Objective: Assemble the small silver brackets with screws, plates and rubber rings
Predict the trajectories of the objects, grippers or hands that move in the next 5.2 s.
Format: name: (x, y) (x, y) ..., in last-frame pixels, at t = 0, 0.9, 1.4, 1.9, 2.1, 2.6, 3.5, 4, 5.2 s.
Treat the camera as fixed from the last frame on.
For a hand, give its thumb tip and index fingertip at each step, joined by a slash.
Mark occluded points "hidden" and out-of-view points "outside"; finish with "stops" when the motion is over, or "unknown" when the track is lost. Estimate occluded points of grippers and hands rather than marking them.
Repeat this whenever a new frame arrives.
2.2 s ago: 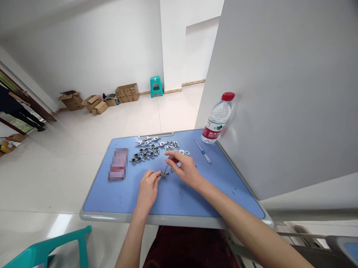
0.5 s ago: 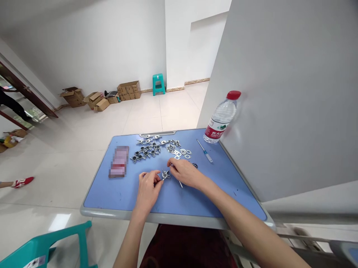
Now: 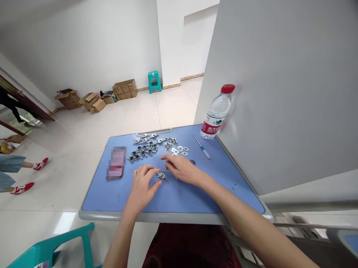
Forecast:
small purple-handled screwdriver: (167, 162) (168, 161) (164, 165) (164, 167) (164, 167) (163, 169) (162, 168) hidden (165, 164)
right hand: (167, 163)/(161, 161) (167, 160)/(159, 157) (165, 162)/(156, 160) (161, 169)/(155, 167) (163, 168)/(153, 168) (163, 169)/(159, 170) (165, 167)/(152, 168) (161, 168)/(161, 171) (164, 162)/(164, 167)

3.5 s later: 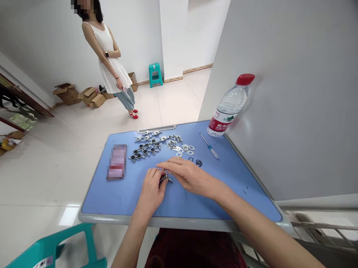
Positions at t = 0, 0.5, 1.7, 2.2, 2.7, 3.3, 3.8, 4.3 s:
small purple-handled screwdriver: (167, 171) hidden (171, 166) (169, 167) (166, 167) hidden hidden (173, 164)
right hand: (171, 170)/(156, 170) (165, 170)/(165, 173) (170, 164)/(169, 169) (168, 164)/(167, 170) (169, 165)/(162, 167) (167, 178)/(165, 184) (171, 181)/(172, 190) (172, 164)/(164, 159)

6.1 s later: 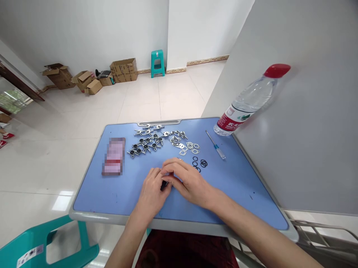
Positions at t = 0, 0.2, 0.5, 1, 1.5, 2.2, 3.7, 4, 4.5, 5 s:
small silver bracket assembly: (165, 184) (167, 181) (166, 181) (169, 180) (168, 180) (168, 181) (168, 179) (170, 175) stops
small purple-handled screwdriver: hidden hidden hidden (181, 168) (178, 167) (174, 172) (171, 165) (171, 159) (173, 159) (177, 162)
left hand: (167, 180)/(171, 181) (168, 181)/(171, 179) (168, 180)/(172, 176) (170, 181)/(173, 181) (170, 181)/(172, 180) (169, 179)/(171, 182) (170, 181)/(174, 180) (170, 177)/(175, 177) (170, 174)/(174, 174) (169, 178)/(172, 172)
right hand: (168, 174)/(162, 178) (171, 171)/(159, 174) (169, 170)/(157, 169) (182, 165)/(169, 160) (180, 166)/(168, 163) (171, 171)/(171, 176) (172, 165)/(162, 159) (169, 160)/(162, 152) (169, 157)/(164, 150) (173, 161)/(174, 161)

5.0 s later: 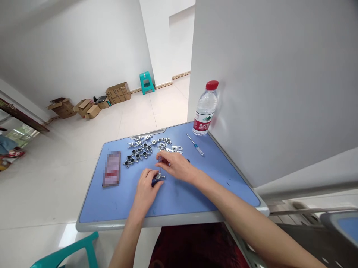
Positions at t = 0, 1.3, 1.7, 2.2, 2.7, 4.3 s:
right hand: (157, 164)/(157, 163) (160, 166)/(158, 170) (162, 166)/(158, 170) (163, 167)/(157, 170) (166, 166)/(162, 170) unknown

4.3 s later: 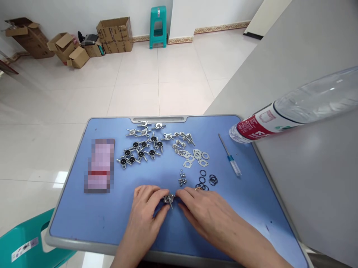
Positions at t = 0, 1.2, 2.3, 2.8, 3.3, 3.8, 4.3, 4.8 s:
small silver bracket assembly: (169, 199) (168, 200) (168, 199) (168, 199) (166, 198) (160, 201) (163, 201) (165, 201)
small purple-handled screwdriver: hidden (180, 199) hidden (186, 196) (176, 209) (175, 211) (174, 213) (173, 215)
left hand: (165, 202)/(170, 194) (166, 201)/(170, 198) (166, 202)/(169, 199) (165, 200)/(169, 199) (165, 200)/(167, 199) (162, 197)/(167, 202) (161, 198)/(170, 201) (166, 199)/(169, 199)

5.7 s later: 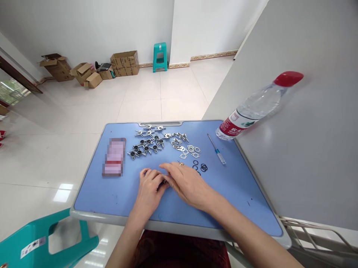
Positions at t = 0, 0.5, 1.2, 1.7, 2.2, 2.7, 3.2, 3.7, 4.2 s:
small silver bracket assembly: (164, 182) (168, 181) (168, 180) (168, 180) (173, 179) (173, 179) (169, 180) stops
left hand: (166, 181)/(168, 183) (165, 182)/(168, 179) (163, 180)/(166, 185) (162, 179)/(163, 184) (171, 170)/(175, 173) (171, 170)/(177, 165) (163, 183)/(171, 176) (164, 182)/(167, 180) (166, 184)/(167, 180)
right hand: (169, 176)/(159, 169) (181, 165)/(172, 160) (177, 178)/(177, 181) (176, 178)/(176, 182) (174, 169)/(174, 177) (177, 168)/(175, 172) (185, 169)/(182, 174) (182, 175)/(179, 179) (175, 175)/(172, 179)

